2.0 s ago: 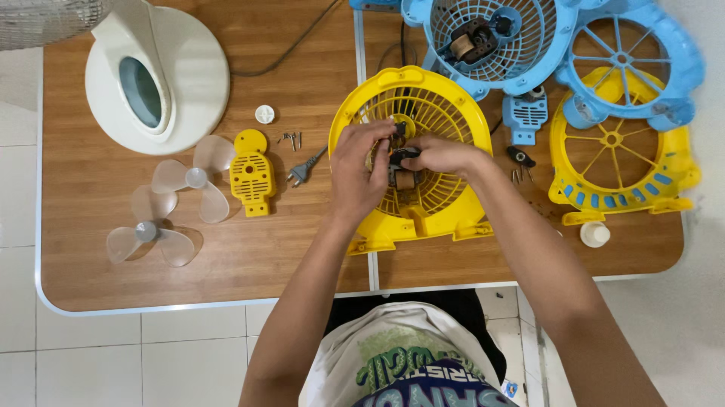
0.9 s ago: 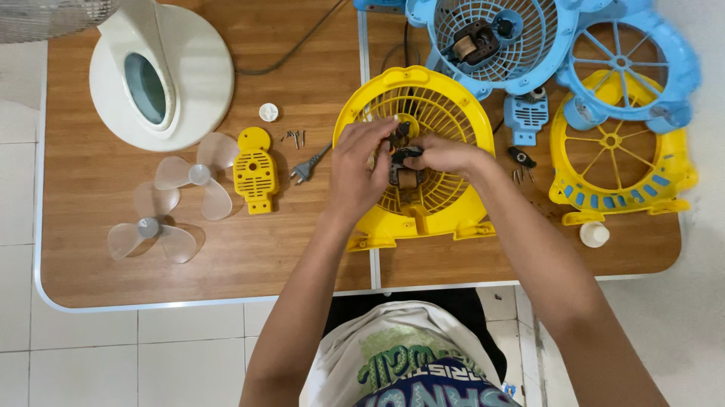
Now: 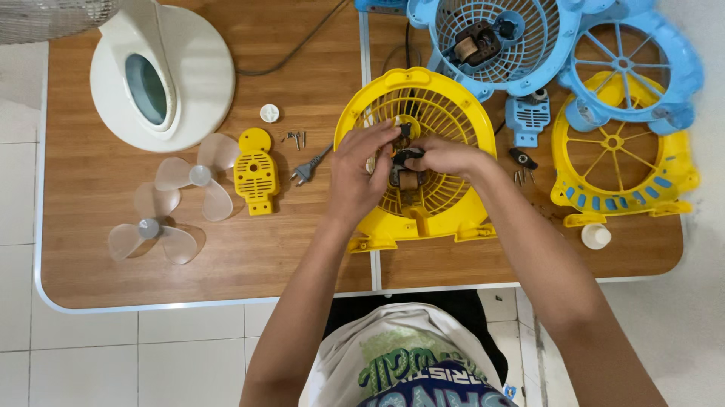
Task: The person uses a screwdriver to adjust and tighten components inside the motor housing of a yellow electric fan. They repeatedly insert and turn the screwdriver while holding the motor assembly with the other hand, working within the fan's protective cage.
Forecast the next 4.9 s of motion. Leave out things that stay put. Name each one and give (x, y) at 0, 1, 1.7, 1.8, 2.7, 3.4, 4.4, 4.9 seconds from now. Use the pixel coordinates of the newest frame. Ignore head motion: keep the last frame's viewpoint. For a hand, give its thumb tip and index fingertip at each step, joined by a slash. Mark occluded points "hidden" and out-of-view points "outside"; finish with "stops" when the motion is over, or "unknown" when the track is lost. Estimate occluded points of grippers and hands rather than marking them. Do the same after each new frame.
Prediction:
black and orange screwdriver: (398, 132) (369, 132) (417, 135) (418, 136) hidden hidden hidden hidden
long silver screw: hidden hidden (443, 144) (444, 143) hidden (427, 144) stops
left hand: (388, 147)/(395, 129) (366, 127)/(368, 106) (426, 144)/(426, 124) (432, 135)/(433, 121) (392, 158)/(393, 155) stops
right hand: (408, 166)/(401, 160) (438, 144)/(429, 139) (448, 139)/(447, 129) (451, 139)/(448, 130) (430, 151)/(426, 142) (433, 147)/(428, 137) stops

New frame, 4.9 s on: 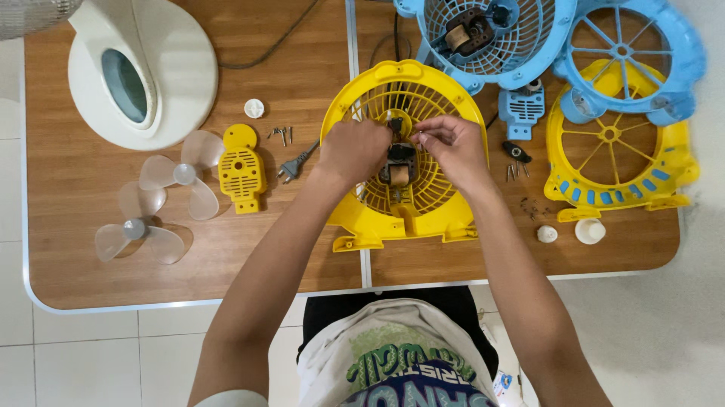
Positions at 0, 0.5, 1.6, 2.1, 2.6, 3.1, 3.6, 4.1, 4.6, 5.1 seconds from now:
black and orange screwdriver: hidden hidden (392, 130) (393, 137) (335, 114) (265, 112) (287, 128) (291, 111) (337, 93) (362, 113)
black motor bearing bracket: (401, 151) (401, 151) (394, 153) (387, 156) (379, 158) (379, 158) (379, 158) (379, 158) (379, 158) (390, 152)
motor stator with copper coil: (399, 171) (399, 171) (391, 169) (389, 171) stops
long silver screw: (417, 135) (402, 145) hidden hidden (369, 141) (304, 122) (324, 131) (367, 126) (379, 145) hidden
left hand: (378, 146)/(374, 147) (382, 156)/(375, 143) (387, 158)/(376, 142) (387, 142)/(388, 130) (364, 128)/(352, 118) (298, 114)/(294, 106) (288, 136)/(284, 135) (303, 110)/(298, 106) (335, 99)/(348, 82) (369, 117)/(363, 92)
right hand: (421, 137)/(417, 127) (412, 148)/(405, 139) (397, 164)/(390, 146) (390, 159)/(391, 147) (374, 160)/(376, 148) (314, 129)/(310, 123) (327, 135)/(321, 128) (368, 133)/(368, 123) (383, 148)/(384, 139) (384, 153)/(384, 143)

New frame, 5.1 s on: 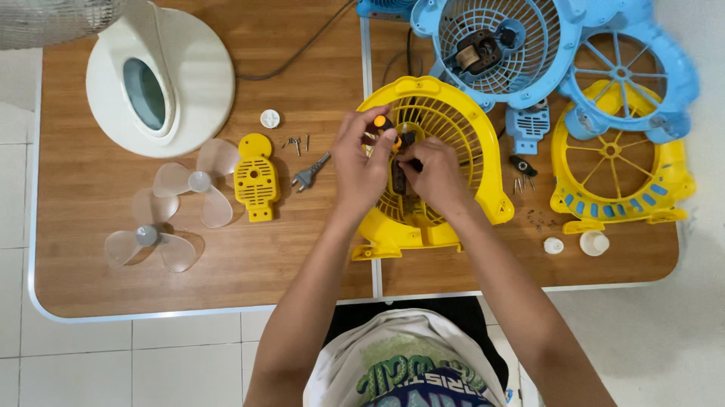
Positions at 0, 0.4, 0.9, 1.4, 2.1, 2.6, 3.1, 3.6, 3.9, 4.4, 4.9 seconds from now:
black and orange screwdriver: (386, 129) (389, 137) (398, 141) (406, 144) (407, 143) (407, 144) (404, 147) (398, 140) stops
left hand: (392, 132)/(388, 108) (397, 143)/(391, 119) (405, 149)/(403, 125) (402, 155)/(413, 130) (398, 153)/(413, 131) (397, 153)/(413, 132) (397, 153)/(412, 132) (404, 149)/(404, 122) (404, 154)/(405, 125) stops
right hand: (401, 166)/(402, 156) (406, 172)/(406, 158) (409, 166)/(405, 156) (404, 167)/(403, 148) (404, 159)/(397, 146) (402, 157)/(395, 144) (403, 159)/(399, 145) (415, 164)/(406, 150) (415, 164)/(406, 149) (415, 189)/(403, 154) (417, 194)/(406, 151)

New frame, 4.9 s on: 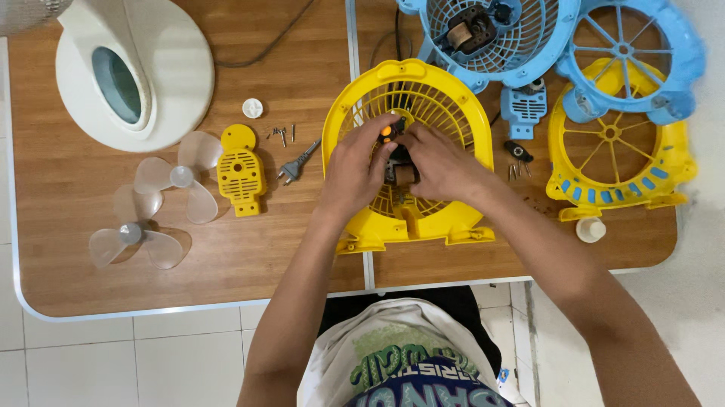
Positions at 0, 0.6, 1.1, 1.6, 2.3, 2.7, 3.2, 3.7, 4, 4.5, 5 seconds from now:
black motor bearing bracket: (400, 154) (401, 155) (402, 152) (401, 154) (414, 150) (412, 149) (416, 146) (413, 146) (412, 150) (412, 155) (414, 157)
motor stator with copper coil: (402, 171) (401, 171) (402, 169) (402, 171) (417, 166) (412, 166) (415, 163) (413, 163) (412, 166) (414, 170) (414, 172)
left hand: (393, 146)/(395, 115) (395, 146)/(398, 117) (394, 146)/(397, 115) (394, 146)/(397, 116) (411, 166)/(404, 126) (404, 184)/(396, 140) (402, 185)/(397, 144) (407, 184)/(395, 143) (393, 181)/(394, 145) (393, 178)/(395, 147) (402, 193)/(399, 146)
right hand: (412, 186)/(399, 140) (410, 188)/(400, 142) (412, 187)/(400, 139) (408, 189)/(397, 140) (434, 177)/(422, 133) (425, 188)/(423, 138) (431, 184)/(427, 132) (428, 181)/(427, 133) (430, 184)/(428, 140) (431, 190)/(427, 143) (427, 194)/(424, 141)

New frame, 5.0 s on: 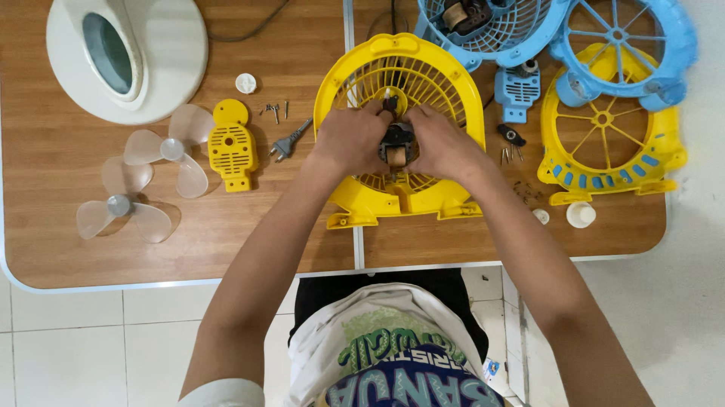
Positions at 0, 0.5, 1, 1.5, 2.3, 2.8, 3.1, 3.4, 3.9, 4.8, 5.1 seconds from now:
black and orange screwdriver: hidden hidden hidden hidden (367, 104) (368, 108) (369, 112) (374, 117) (386, 126) (301, 92) (246, 110)
black motor bearing bracket: (398, 135) (397, 132) (402, 136) (401, 125) (388, 99) (386, 104) (387, 108) (390, 113) (391, 106) (322, 83) hidden
silver motor rotor with shaft: hidden hidden hidden hidden (405, 120) (391, 133) (409, 125) (430, 137) (422, 138) (368, 97) (280, 88)
left hand: (384, 171)/(382, 123) (395, 159)/(393, 122) (398, 145)/(398, 129) (397, 138)/(399, 115) (378, 115)/(376, 90) (378, 117)/(376, 93) (377, 122)/(376, 97) (376, 128)/(371, 113) (381, 140)/(383, 121) (317, 95)/(303, 80) (261, 111)/(246, 104)
right hand: (410, 173)/(409, 120) (412, 165)/(411, 121) (416, 155)/(410, 119) (405, 136)/(407, 126) (416, 119)/(418, 113) (395, 132)/(402, 125) (420, 115)/(422, 108) (425, 110)/(421, 108) (414, 151)/(408, 116) (361, 113)/(361, 90) (283, 102)/(273, 82)

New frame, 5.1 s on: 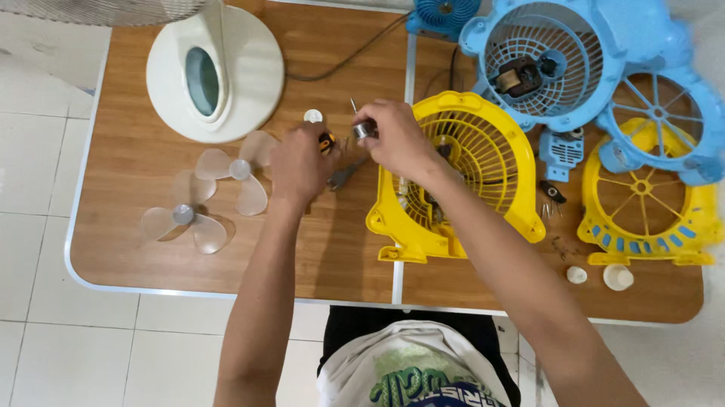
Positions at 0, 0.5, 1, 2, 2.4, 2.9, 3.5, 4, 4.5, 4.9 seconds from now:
silver motor rotor with shaft: (364, 129) hidden hidden (363, 147) stops
left hand: (338, 145)/(326, 137) (327, 156)/(318, 144) (328, 152)/(322, 144) (422, 199)/(433, 171) (425, 208)/(434, 173) (428, 205)/(436, 176) (417, 195)/(429, 179) (425, 186)/(422, 180) (411, 177)/(416, 166) (417, 187)/(418, 184)
right hand: (361, 140)/(357, 122) (364, 148)/(362, 140) (356, 141)/(354, 133) (456, 208)/(450, 176) (461, 211)/(456, 176) (454, 216)/(445, 180) (456, 216)/(443, 172) (442, 195)/(443, 183) (448, 188)/(441, 178) (445, 185)/(440, 175)

